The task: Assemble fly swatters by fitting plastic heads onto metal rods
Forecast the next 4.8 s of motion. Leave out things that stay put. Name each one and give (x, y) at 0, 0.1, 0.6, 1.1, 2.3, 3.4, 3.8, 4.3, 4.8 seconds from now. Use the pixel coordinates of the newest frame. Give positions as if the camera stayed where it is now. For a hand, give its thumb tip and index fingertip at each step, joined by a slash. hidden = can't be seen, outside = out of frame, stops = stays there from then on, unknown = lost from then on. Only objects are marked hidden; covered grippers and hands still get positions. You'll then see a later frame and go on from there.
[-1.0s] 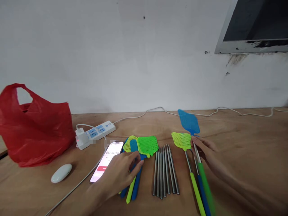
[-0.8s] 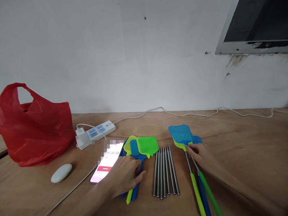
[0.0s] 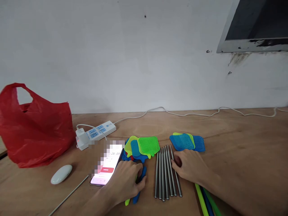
metal rod: (172, 172) (173, 157) (183, 147) (173, 153) (179, 144) (177, 145) (167, 172) (167, 169) (167, 165)
blue plastic handle: (141, 179) (141, 179) (144, 172) (146, 173) (184, 179) (199, 178) (205, 193) (205, 190) (204, 186)
blue swatter head: (137, 150) (137, 150) (137, 150) (137, 150) (139, 156) (139, 157) (140, 152) (140, 149) (138, 147)
left hand: (144, 176)/(137, 180) (144, 177)/(138, 181) (148, 174)/(145, 179) (149, 174)/(147, 179) (144, 163)/(144, 157) (141, 164)/(135, 151) (141, 159)/(135, 148) (138, 153)/(133, 147) (135, 148)/(133, 137)
right hand: (174, 159)/(180, 166) (175, 161)/(180, 167) (182, 143)/(182, 147) (175, 151)/(171, 150) (177, 145)/(178, 155) (177, 144)/(174, 155) (170, 172)/(164, 171) (170, 169)/(164, 169) (169, 166)/(165, 167)

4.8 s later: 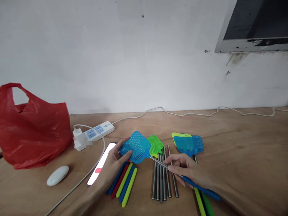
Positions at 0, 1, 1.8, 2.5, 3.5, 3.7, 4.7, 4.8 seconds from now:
metal rod: (165, 166) (178, 154) (165, 157) (164, 169) (160, 178) (160, 174) (151, 165) (152, 164)
blue plastic handle: (201, 188) (193, 192) (140, 167) (140, 176) hidden hidden hidden hidden
blue swatter head: (135, 148) (166, 126) (193, 145) (187, 164) (199, 158) (200, 152) (190, 150) (192, 146)
left hand: (133, 149)/(131, 138) (133, 147)/(134, 140) (143, 169)/(146, 166) (142, 179)/(143, 180) (150, 183)/(144, 187) (146, 181)/(140, 188) (134, 176)/(133, 177) (134, 176)/(134, 178)
right hand: (166, 166)/(164, 168) (174, 148)/(172, 154) (171, 180)/(164, 191) (182, 168)/(183, 168) (166, 181)/(173, 176) (169, 177)/(176, 174) (189, 138)/(185, 131) (190, 138)/(185, 141)

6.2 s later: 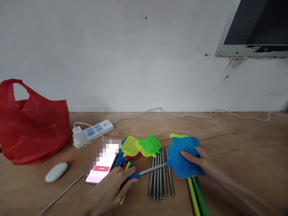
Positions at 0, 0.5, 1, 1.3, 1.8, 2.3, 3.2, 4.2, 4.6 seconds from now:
metal rod: (152, 169) (161, 162) (174, 157) (176, 160) (177, 166) stops
blue plastic handle: (130, 178) (141, 176) (178, 189) (183, 190) (185, 193) (187, 197) stops
blue swatter head: (184, 158) (190, 146) (173, 129) (173, 134) (172, 141) stops
metal rod: (171, 175) (171, 175) (171, 175) (171, 175) (171, 175) (169, 171) (174, 157) (195, 140) (177, 147)
yellow-green plastic handle: (123, 198) (123, 198) (123, 198) (123, 198) (123, 198) (127, 184) (137, 174) (141, 168) (141, 167)
left hand: (137, 179)/(134, 184) (148, 174)/(142, 187) (141, 167)/(135, 177) (139, 168)/(134, 177) (137, 169)/(132, 175) (137, 172)/(128, 179) (139, 172)/(132, 179) (141, 168)/(139, 170) (140, 168)/(139, 170)
right hand: (181, 150)/(182, 153) (173, 159)/(164, 153) (170, 144)/(174, 152) (172, 149)/(176, 154) (178, 152)/(183, 158) (170, 169)/(173, 170) (172, 155)/(177, 161) (204, 138)/(198, 139) (187, 141)/(183, 144)

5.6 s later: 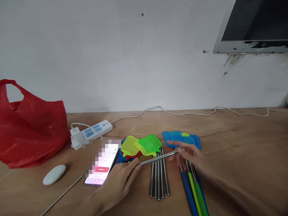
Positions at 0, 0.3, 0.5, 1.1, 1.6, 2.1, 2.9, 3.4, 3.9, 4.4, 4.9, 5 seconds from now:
blue swatter head on metal rod: (187, 141) (187, 144) (186, 144) (189, 122) (193, 119) (192, 139) (197, 124) (180, 126) (178, 127) (181, 129) (191, 140) (193, 140)
green plastic handle: (201, 199) (201, 198) (201, 199) (220, 176) (206, 174) (148, 169) (139, 157) stops
metal rod: (159, 158) (149, 148) (150, 150) (146, 150) (147, 151) (148, 155) (147, 156) (144, 159) stops
yellow-green plastic handle: hidden hidden hidden hidden hidden (130, 173) (115, 163) hidden hidden hidden (111, 167) (111, 167)
blue plastic handle: hidden (122, 192) (122, 192) (122, 192) (122, 192) (122, 192) (122, 192) (122, 192) (128, 175) (131, 168) (139, 171) (139, 169)
left hand: (139, 167)/(139, 174) (134, 157)/(133, 168) (134, 158)/(134, 167) (132, 157)/(130, 168) (133, 161)/(132, 169) (141, 168)/(144, 169) (138, 163)/(140, 168) (135, 163)/(131, 168) (133, 170)/(127, 175) (135, 166)/(129, 174) (141, 170)/(140, 175) (140, 169)/(140, 173)
right hand: (177, 147)/(169, 146) (185, 152)/(196, 155) (187, 157)/(195, 161) (190, 133)/(195, 141) (192, 130)/(193, 139) (174, 145)/(169, 149) (189, 133)/(189, 143) (179, 140)/(183, 152) (177, 142)/(182, 154) (179, 139)/(181, 150) (177, 143)/(172, 147) (178, 142)/(173, 146)

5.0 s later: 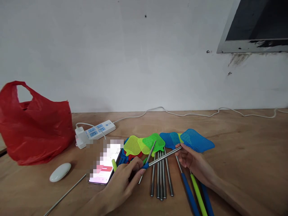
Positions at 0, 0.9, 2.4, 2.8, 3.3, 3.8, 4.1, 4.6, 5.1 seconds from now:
blue swatter head on metal rod: (196, 142) (198, 145) (181, 137) (183, 140) stops
yellow-green plastic handle: (115, 166) (111, 172) hidden hidden hidden (108, 199) (117, 181) (136, 181) (135, 165)
blue plastic handle: (142, 169) (145, 174) (212, 194) (219, 205) stops
metal rod: (169, 173) (169, 173) (169, 173) (169, 173) (170, 172) (176, 176) (177, 174) (179, 171) (182, 157)
left hand: (143, 169)/(142, 173) (149, 175)/(146, 178) (131, 157)/(128, 161) (129, 155)/(126, 160) (130, 156)/(127, 162) (137, 155)/(128, 170) (115, 147)/(115, 164) (147, 176)/(148, 177) (136, 166)/(143, 168)
right hand: (181, 143)/(176, 147) (181, 151)/(168, 153) (183, 145)/(193, 154) (177, 151)/(182, 156) (170, 173)/(166, 172) (173, 172)/(173, 172) (177, 171)/(173, 170) (178, 170)/(174, 168) (178, 147)/(177, 142)

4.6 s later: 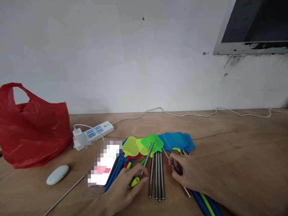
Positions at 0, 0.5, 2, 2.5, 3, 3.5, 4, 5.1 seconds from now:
yellow-green plastic handle: (135, 182) (133, 166) (146, 177) (157, 184) (160, 183) (163, 180) (178, 176) (179, 169)
metal rod: (176, 172) (180, 157) (169, 170) (175, 158) (176, 156) (178, 153) (189, 148) (176, 140)
yellow-green swatter head: (131, 146) (131, 146) (131, 146) (131, 145) (132, 151) (131, 155) (134, 156) (137, 156)
left hand: (145, 177)/(147, 178) (134, 167)/(141, 169) (150, 180)/(155, 181) (138, 161)/(142, 150) (134, 162)/(136, 159) (126, 165)/(133, 165) (129, 160)/(132, 155) (135, 156)/(133, 148)
right hand: (176, 171)/(172, 168) (176, 148)/(175, 143) (169, 172)/(162, 170) (175, 152)/(170, 158) (177, 148)/(172, 156) (179, 147)/(174, 153) (189, 139)/(186, 150) (176, 153)/(173, 150)

